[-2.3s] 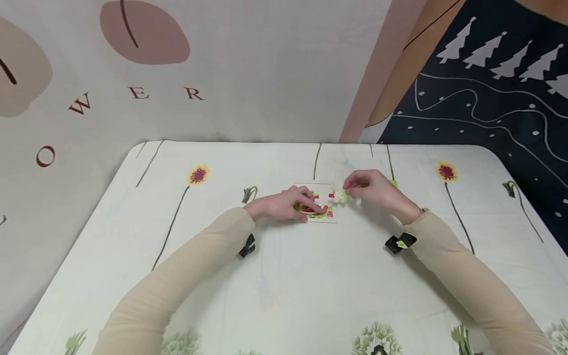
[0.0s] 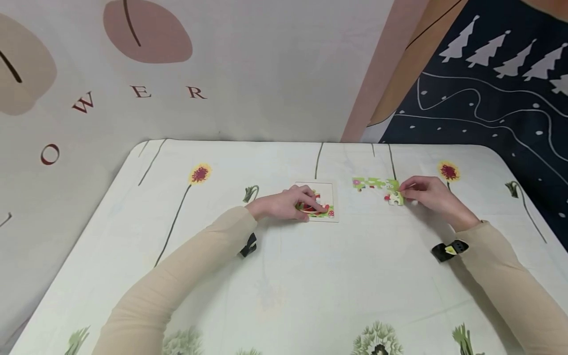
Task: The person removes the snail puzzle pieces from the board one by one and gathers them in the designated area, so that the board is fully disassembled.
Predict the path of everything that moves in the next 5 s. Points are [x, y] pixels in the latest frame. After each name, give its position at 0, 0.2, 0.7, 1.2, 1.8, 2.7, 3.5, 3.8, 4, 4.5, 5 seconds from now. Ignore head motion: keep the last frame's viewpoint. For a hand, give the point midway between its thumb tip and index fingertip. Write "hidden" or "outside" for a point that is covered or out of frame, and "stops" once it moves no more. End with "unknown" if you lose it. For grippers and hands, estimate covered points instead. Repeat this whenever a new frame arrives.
left hand: [309, 216] [309, 216] [309, 216] [309, 216] [302, 213] [297, 212] stops
right hand: [393, 190] [392, 191] [392, 191] [396, 187] [369, 184] [330, 193] [314, 195] [314, 196] [314, 195] [314, 194] [318, 191]

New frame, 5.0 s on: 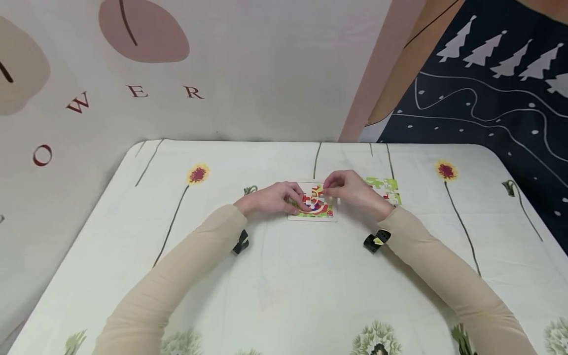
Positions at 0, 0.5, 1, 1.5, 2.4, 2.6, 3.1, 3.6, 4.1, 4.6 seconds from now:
red and yellow patterned puzzle piece: [318, 193] [333, 191] [342, 190] [355, 190] [373, 194] [376, 194] stops
right hand: [317, 190] [333, 187] [343, 185] [355, 185] [372, 186] [373, 187] [374, 189] [373, 190] [373, 190] [366, 189]

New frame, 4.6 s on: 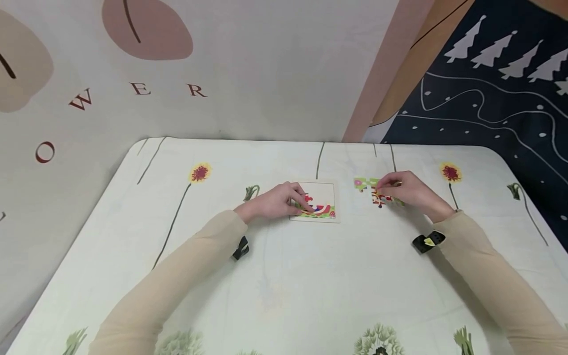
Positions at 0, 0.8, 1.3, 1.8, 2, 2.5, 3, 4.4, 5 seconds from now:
green puzzle piece with red patch: [307, 197] [307, 197] [307, 197] [307, 197] [307, 197] [304, 199] [303, 198] [318, 193] [334, 188]
right hand: [369, 190] [336, 191] [320, 193] [308, 195] [305, 194] [301, 195] [300, 193] [314, 187] [331, 182]

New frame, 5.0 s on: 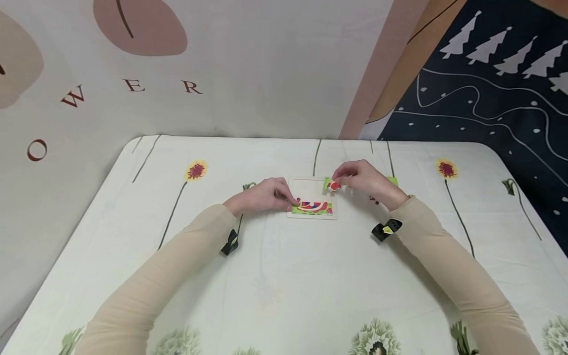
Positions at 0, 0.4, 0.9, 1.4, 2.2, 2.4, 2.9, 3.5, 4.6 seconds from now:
green puzzle piece with red patch: [331, 185] [343, 186] [353, 189] [360, 192] [361, 194] [361, 194] [361, 194] [360, 194] hidden
left hand: [287, 207] [286, 207] [286, 207] [286, 207] [286, 207] [286, 207] [286, 207] [287, 205] [302, 206]
right hand: [328, 179] [339, 180] [345, 182] [354, 184] [355, 187] [355, 187] [356, 184] [358, 191] [337, 196]

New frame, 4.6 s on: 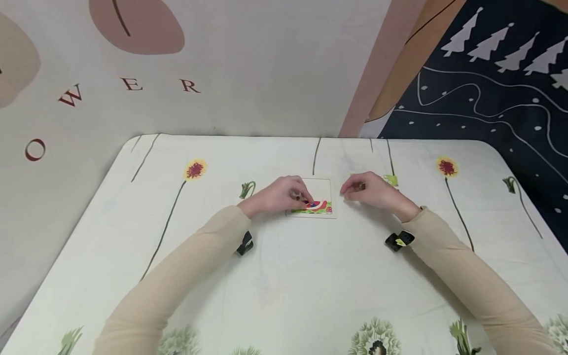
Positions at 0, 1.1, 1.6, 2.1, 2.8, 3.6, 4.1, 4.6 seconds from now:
green and red corner puzzle piece: [326, 207] [326, 207] [327, 206] [327, 206] [335, 203] [355, 202] [372, 201] [390, 204]
right hand: [337, 195] [322, 202] [321, 202] [323, 200] [333, 195] [351, 193] [368, 192] [385, 196]

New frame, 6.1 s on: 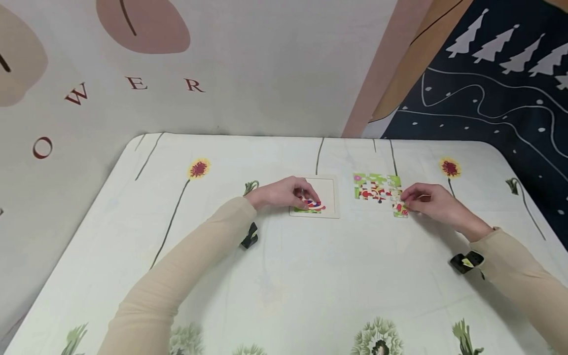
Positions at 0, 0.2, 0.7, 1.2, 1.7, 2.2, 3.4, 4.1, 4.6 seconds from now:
purple and red striped puzzle piece: [315, 206] [315, 206] [315, 206] [315, 206] [315, 206] [314, 206] [314, 206] [324, 200] [341, 198]
left hand: [305, 205] [305, 206] [304, 204] [295, 203] stops
right hand: [396, 201] [400, 199] [378, 188] [346, 189] [323, 199] [316, 202] [314, 203] [325, 197] [342, 195]

